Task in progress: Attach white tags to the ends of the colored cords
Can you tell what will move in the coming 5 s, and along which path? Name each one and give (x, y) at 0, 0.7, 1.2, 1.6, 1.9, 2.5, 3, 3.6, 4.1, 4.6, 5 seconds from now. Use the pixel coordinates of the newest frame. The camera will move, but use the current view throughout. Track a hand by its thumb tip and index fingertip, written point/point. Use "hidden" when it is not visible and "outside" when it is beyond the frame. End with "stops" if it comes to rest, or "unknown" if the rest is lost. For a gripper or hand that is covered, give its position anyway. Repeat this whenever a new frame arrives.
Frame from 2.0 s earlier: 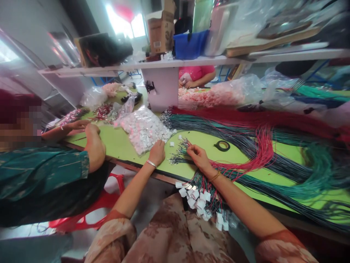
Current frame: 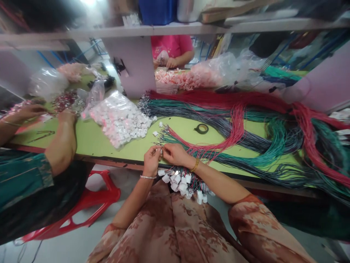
right hand: (163, 151)/(165, 154) (166, 131)/(168, 133) (168, 147)/(172, 150) (167, 149)/(171, 152) (166, 147)/(171, 151) (172, 149)/(173, 150) (169, 151)/(172, 153) (168, 148)/(169, 150) (179, 134)/(180, 136) (186, 131)/(188, 130) (172, 126)/(173, 128)

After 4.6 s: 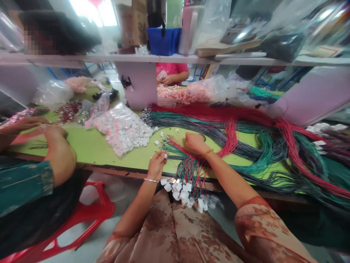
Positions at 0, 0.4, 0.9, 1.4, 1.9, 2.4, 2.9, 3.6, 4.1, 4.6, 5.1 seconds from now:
small white plastic tag: (157, 142) (157, 142) (157, 142) (157, 142) (157, 142) (157, 142) (154, 145) (150, 149) (159, 152) (160, 153) (159, 156)
left hand: (165, 153)/(164, 153) (165, 154)/(164, 154) (163, 154)/(163, 153) (167, 155)/(167, 153) (173, 163)/(175, 159) (168, 153)/(173, 149) (150, 144)/(153, 142) (150, 148)/(148, 147) (158, 151)/(157, 150) (163, 152)/(162, 150) (161, 155)/(161, 152)
right hand: (186, 140)/(188, 140) (174, 135)/(174, 137) (170, 155)/(174, 158) (169, 157)/(173, 160) (173, 150)/(175, 154) (171, 157)/(171, 157) (172, 154)/(172, 155) (164, 149)/(167, 151) (165, 151)/(169, 155) (165, 155)/(168, 159) (175, 148)/(175, 148)

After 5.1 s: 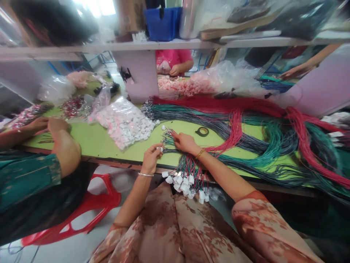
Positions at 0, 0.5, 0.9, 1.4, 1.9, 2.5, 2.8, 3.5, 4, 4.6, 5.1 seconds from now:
black tape roll: (202, 132) (202, 132) (202, 132) (202, 132) (202, 132) (202, 132) (202, 132) (202, 132) (202, 132) (186, 141) (181, 148)
small white plastic tag: (160, 149) (163, 146) (164, 145) (166, 146) (168, 146) (168, 145) (167, 144) (171, 146) (171, 147) (163, 147) (166, 149)
left hand: (162, 148)/(162, 145) (163, 145)/(161, 143) (163, 143)/(162, 142) (166, 144)/(164, 143) (168, 144)/(166, 144) (167, 143)/(165, 143) (167, 142)/(166, 142) (172, 143)/(171, 143) (172, 144)/(170, 145) (172, 146)/(169, 146) unknown
right hand: (176, 141)/(176, 141) (171, 136)/(172, 138) (171, 145)/(172, 145) (170, 148)/(171, 149) (176, 134)/(176, 137) (172, 133)/(172, 134) (174, 142)/(177, 146) (173, 145)/(175, 149) (177, 144)/(178, 147) (190, 136)/(190, 144) (177, 150)/(182, 155)

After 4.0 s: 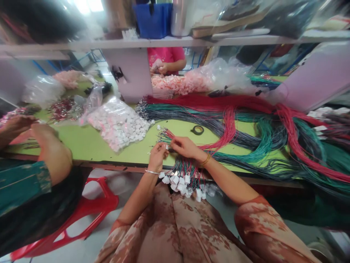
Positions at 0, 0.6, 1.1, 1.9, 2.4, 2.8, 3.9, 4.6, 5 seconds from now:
black tape roll: (197, 130) (181, 140) (176, 148) (169, 138) (174, 152) (170, 162) (172, 163) hidden hidden
small white plastic tag: (166, 147) (159, 147) (162, 149) (166, 152) (161, 151) (161, 153) hidden hidden hidden
right hand: (173, 144)/(173, 146) (184, 136)/(185, 144) (173, 150)/(177, 155) (169, 137)/(171, 134) (178, 147)/(179, 149) (172, 163)/(171, 161) (174, 162)/(175, 166) (175, 160)/(179, 165) (180, 180)/(184, 185)

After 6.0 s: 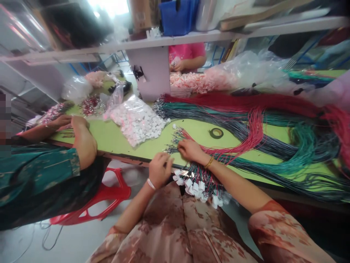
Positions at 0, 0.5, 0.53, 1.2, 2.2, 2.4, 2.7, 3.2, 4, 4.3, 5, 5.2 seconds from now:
small white plastic tag: hidden hidden hidden (176, 144) (178, 151) (177, 152) (179, 149) (181, 146) stops
left hand: (171, 158)/(171, 156) (158, 137)/(159, 135) (158, 137)/(159, 136) (177, 141)/(175, 144) (180, 148)/(178, 149) (179, 149)/(177, 150) (180, 148)/(178, 146) (180, 144)/(179, 144) stops
right hand: (179, 148)/(179, 149) (182, 146)/(181, 147) (182, 145)/(181, 147) (183, 146)/(184, 150) (182, 146)/(184, 150) (185, 144)/(185, 145) (184, 139)/(185, 140) (188, 145)/(190, 148) (185, 146)/(186, 150) (185, 147)/(188, 151) (189, 149)/(190, 151) (188, 150)/(188, 152)

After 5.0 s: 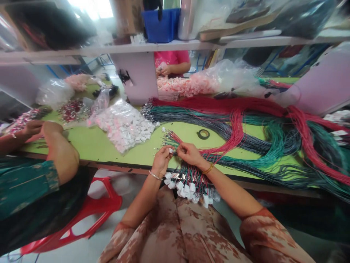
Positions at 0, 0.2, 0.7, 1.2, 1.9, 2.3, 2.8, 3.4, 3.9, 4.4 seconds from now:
small white plastic tag: (164, 129) (164, 129) (164, 129) (164, 129) (164, 129) (164, 129) (164, 129) (164, 129) (157, 132) (152, 135)
left hand: (170, 149)/(170, 148) (171, 149)/(171, 148) (173, 149)/(172, 147) (171, 149)/(171, 147) (169, 149)/(169, 147) (169, 149)/(169, 148) (171, 149)/(170, 148) (205, 194)/(209, 185) (164, 132)/(166, 132) (154, 136)/(153, 133)
right hand: (179, 153)/(180, 155) (178, 154)/(178, 156) (177, 154)/(178, 156) (180, 139)/(180, 141) (172, 139)/(173, 140) (177, 151)/(176, 151) (175, 152)/(174, 153) (172, 155)/(171, 155) (170, 154)/(170, 155) (168, 147)/(168, 148)

